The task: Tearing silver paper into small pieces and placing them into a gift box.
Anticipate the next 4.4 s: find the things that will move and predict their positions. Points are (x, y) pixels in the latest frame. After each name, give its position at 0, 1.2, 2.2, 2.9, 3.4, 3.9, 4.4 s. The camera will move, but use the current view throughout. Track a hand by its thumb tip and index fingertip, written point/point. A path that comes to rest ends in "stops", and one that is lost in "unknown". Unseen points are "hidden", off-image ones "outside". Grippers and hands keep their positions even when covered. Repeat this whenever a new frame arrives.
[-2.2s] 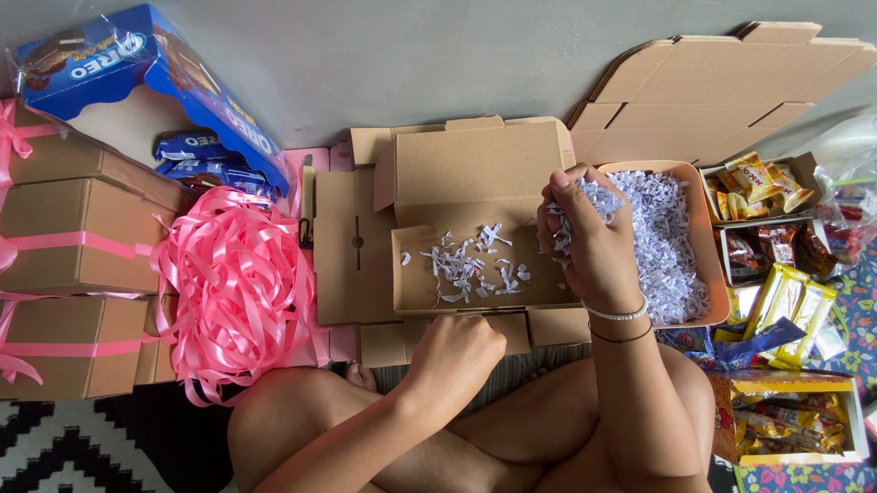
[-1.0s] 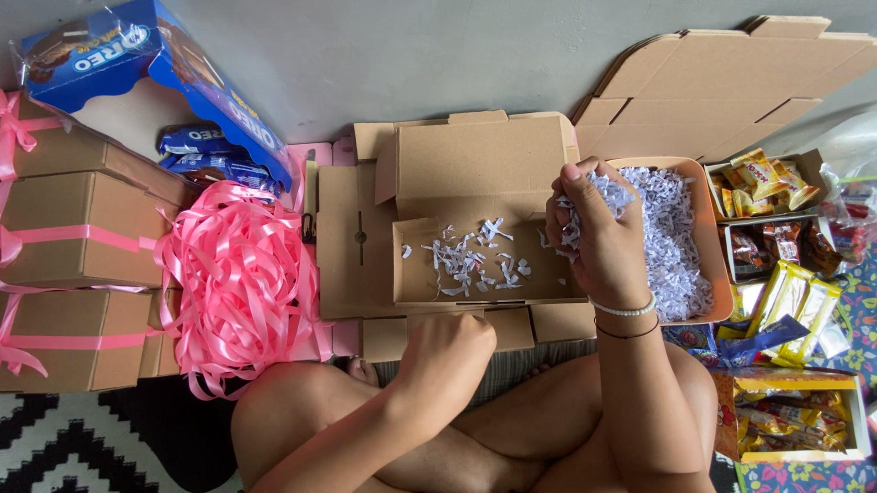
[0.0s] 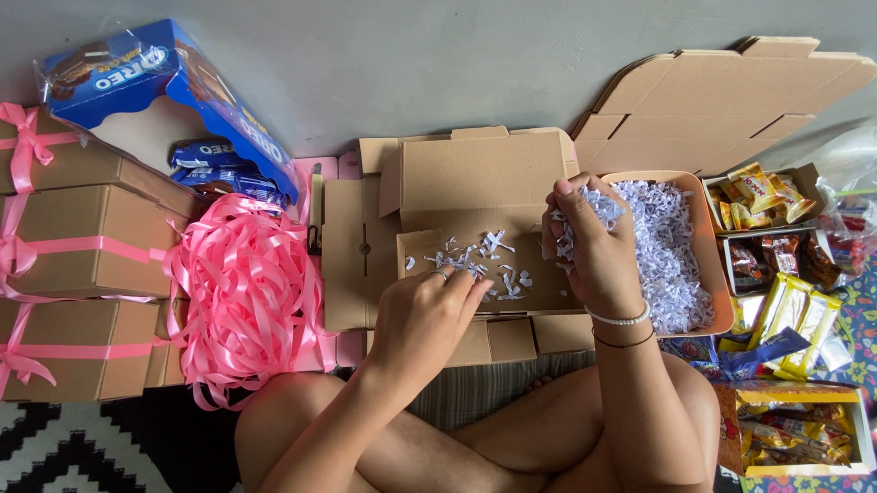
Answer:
clump of shredded silvery-white paper: (584, 220) (537, 238) (543, 235) (543, 236) (554, 235) (539, 241) (549, 235)
left hand: (481, 283)/(466, 291) (499, 244)/(507, 244) (483, 242)/(491, 242) (499, 248)/(505, 248) (487, 251)/(492, 240) (491, 244)/(506, 233) (484, 239)/(486, 239)
right hand: (564, 179)/(552, 200) (507, 207)/(502, 232) (506, 211)/(505, 232) (507, 212)/(508, 233) (528, 206)/(517, 229) (510, 216)/(507, 238) (518, 213)/(517, 234)

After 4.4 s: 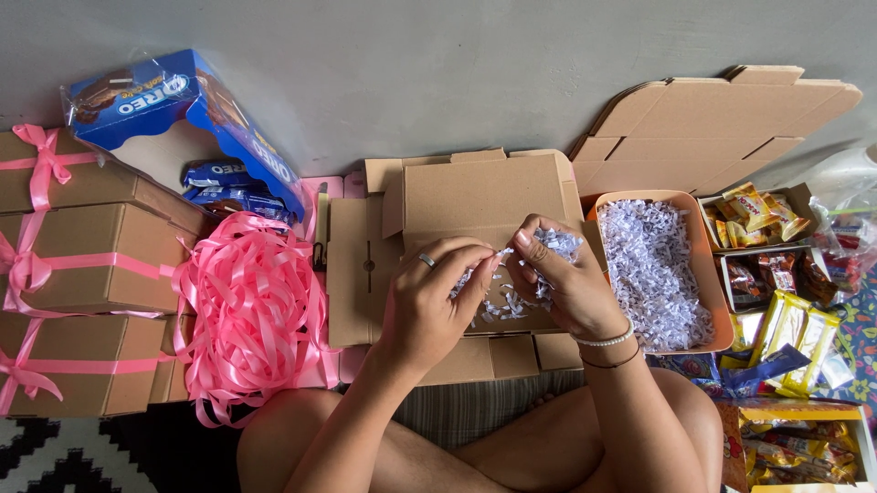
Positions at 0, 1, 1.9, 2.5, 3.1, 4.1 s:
clump of shredded silvery-white paper: (552, 253) (527, 264) (520, 270) (526, 266) (523, 267) (512, 282)
left hand: (490, 256)/(492, 257) (505, 269)/(506, 258) (493, 258)/(495, 257) (469, 244)/(474, 243) (484, 265)/(487, 252) (493, 256)/(504, 251)
right hand: (522, 232)/(521, 252) (496, 270)/(504, 274) (489, 278)/(497, 287) (485, 272)/(494, 284) (492, 270)/(495, 274) (492, 291)/(496, 291)

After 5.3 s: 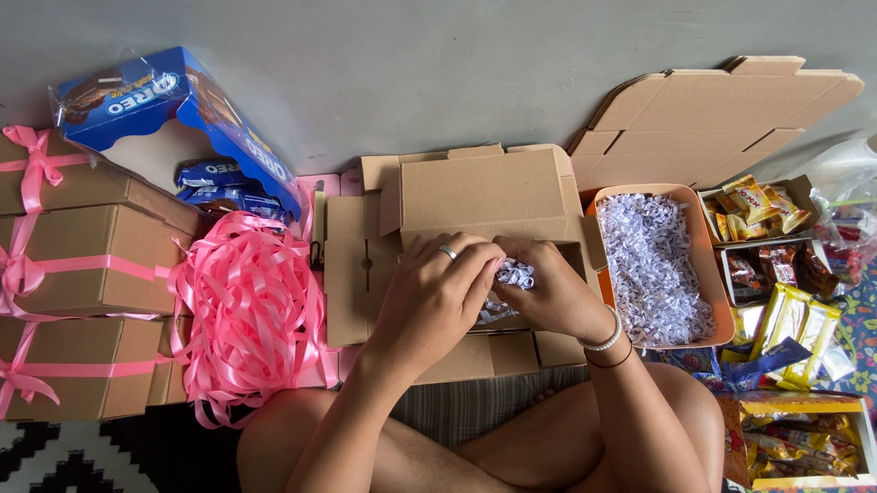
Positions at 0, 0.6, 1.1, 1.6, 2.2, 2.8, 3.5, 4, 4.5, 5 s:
clump of shredded silvery-white paper: (514, 274) (516, 268) (519, 272) (521, 266) (533, 259) (538, 257) (530, 259) (529, 262) stops
left hand: (498, 261)/(502, 257) (471, 260)/(492, 253) (482, 255)/(498, 254) (483, 247)/(487, 244) (464, 238)/(471, 230) (486, 253)/(492, 249) (500, 264)/(506, 248) (504, 261)/(510, 258) (494, 258)/(503, 246) (494, 257)/(498, 258)
right hand: (490, 284)/(494, 282) (486, 273)/(497, 276) (500, 292)/(493, 253) (489, 273)/(496, 273) (501, 262)/(503, 264) (507, 260)/(508, 262) (502, 271)/(502, 265) (507, 273)/(502, 263) (506, 276)/(501, 265) (501, 278)/(494, 264)

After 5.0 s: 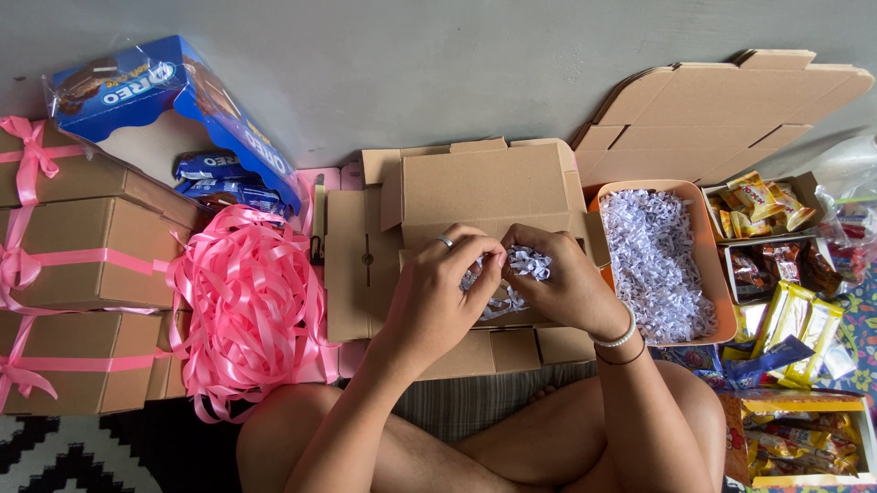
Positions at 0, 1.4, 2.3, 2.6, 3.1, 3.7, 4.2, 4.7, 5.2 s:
clump of shredded silvery-white paper: (526, 263) (531, 262) (532, 262) (531, 261) (543, 255) (540, 257) (537, 258) (540, 259) (533, 259)
left hand: (497, 255)/(501, 257) (477, 257)/(482, 250) (503, 256)/(507, 256) (488, 247)/(489, 246) (457, 272)/(461, 276) (533, 275)/(522, 266) (509, 266)/(509, 270) (490, 250)/(495, 252) (507, 264)/(515, 261)
right hand: (503, 276)/(496, 262) (502, 269)/(501, 267) (505, 272)/(504, 263) (501, 264)/(505, 266) (505, 256)/(509, 263) (505, 270)/(511, 267) (519, 273)/(510, 265) (507, 262)/(508, 260) (510, 269)/(508, 263)

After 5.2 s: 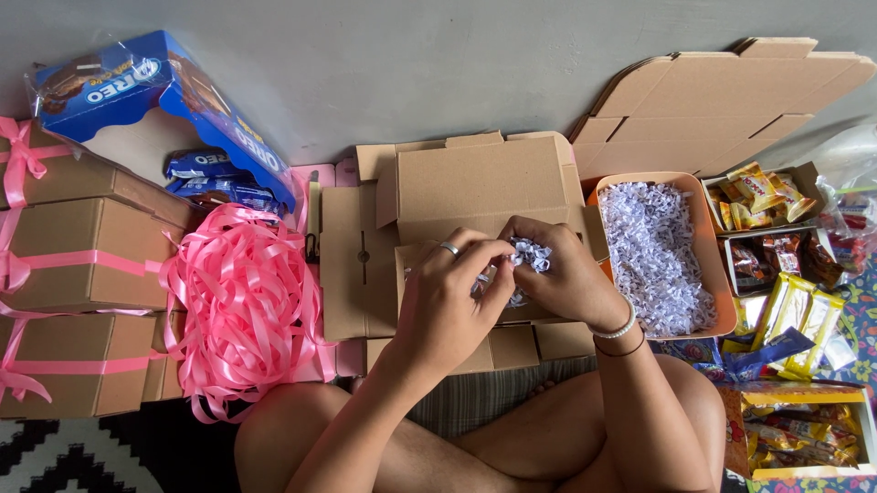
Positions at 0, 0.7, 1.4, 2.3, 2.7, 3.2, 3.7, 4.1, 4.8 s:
clump of shredded silvery-white paper: (529, 255) (537, 249) (543, 247) (539, 248) (541, 248) (542, 246) (545, 245) (536, 255) (537, 255)
left hand: (502, 260)/(510, 257) (472, 241)/(479, 236) (468, 247)/(468, 242) (456, 239)/(458, 238) (461, 230)/(465, 229) (467, 250)/(474, 247) (468, 260)/(465, 233) (488, 246)/(497, 235) (449, 250)/(451, 257)
right hand: (505, 266)/(504, 259) (500, 255)/(505, 259) (504, 250)/(509, 257) (503, 251)/(508, 256) (503, 249)/(508, 254) (507, 247)/(510, 252) (506, 249)/(509, 255) (500, 257)/(505, 261) (497, 256)/(502, 262)

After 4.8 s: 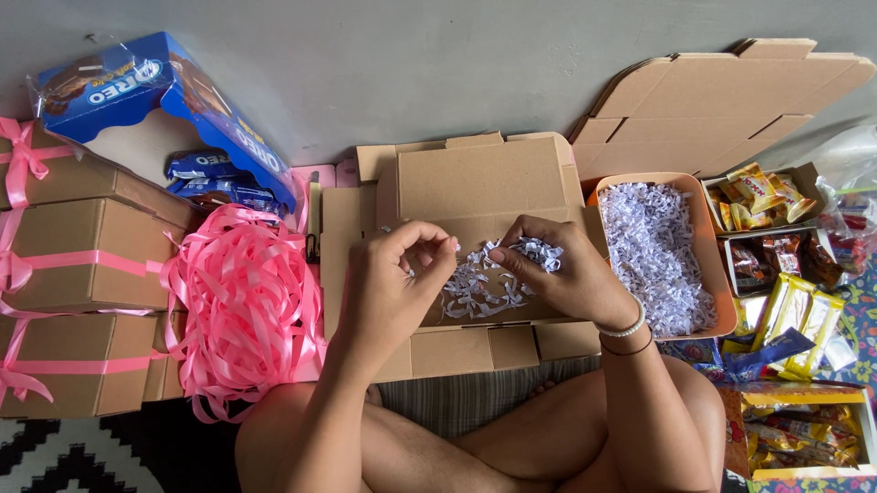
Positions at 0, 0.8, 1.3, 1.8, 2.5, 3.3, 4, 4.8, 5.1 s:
left hand: (449, 250)/(451, 257) (487, 243)/(505, 245) (496, 248)/(506, 242) (422, 220)/(428, 225) (515, 257)/(523, 253) (508, 280)/(506, 252) (469, 260)/(476, 257) (495, 264)/(481, 262) (502, 254)/(501, 258)

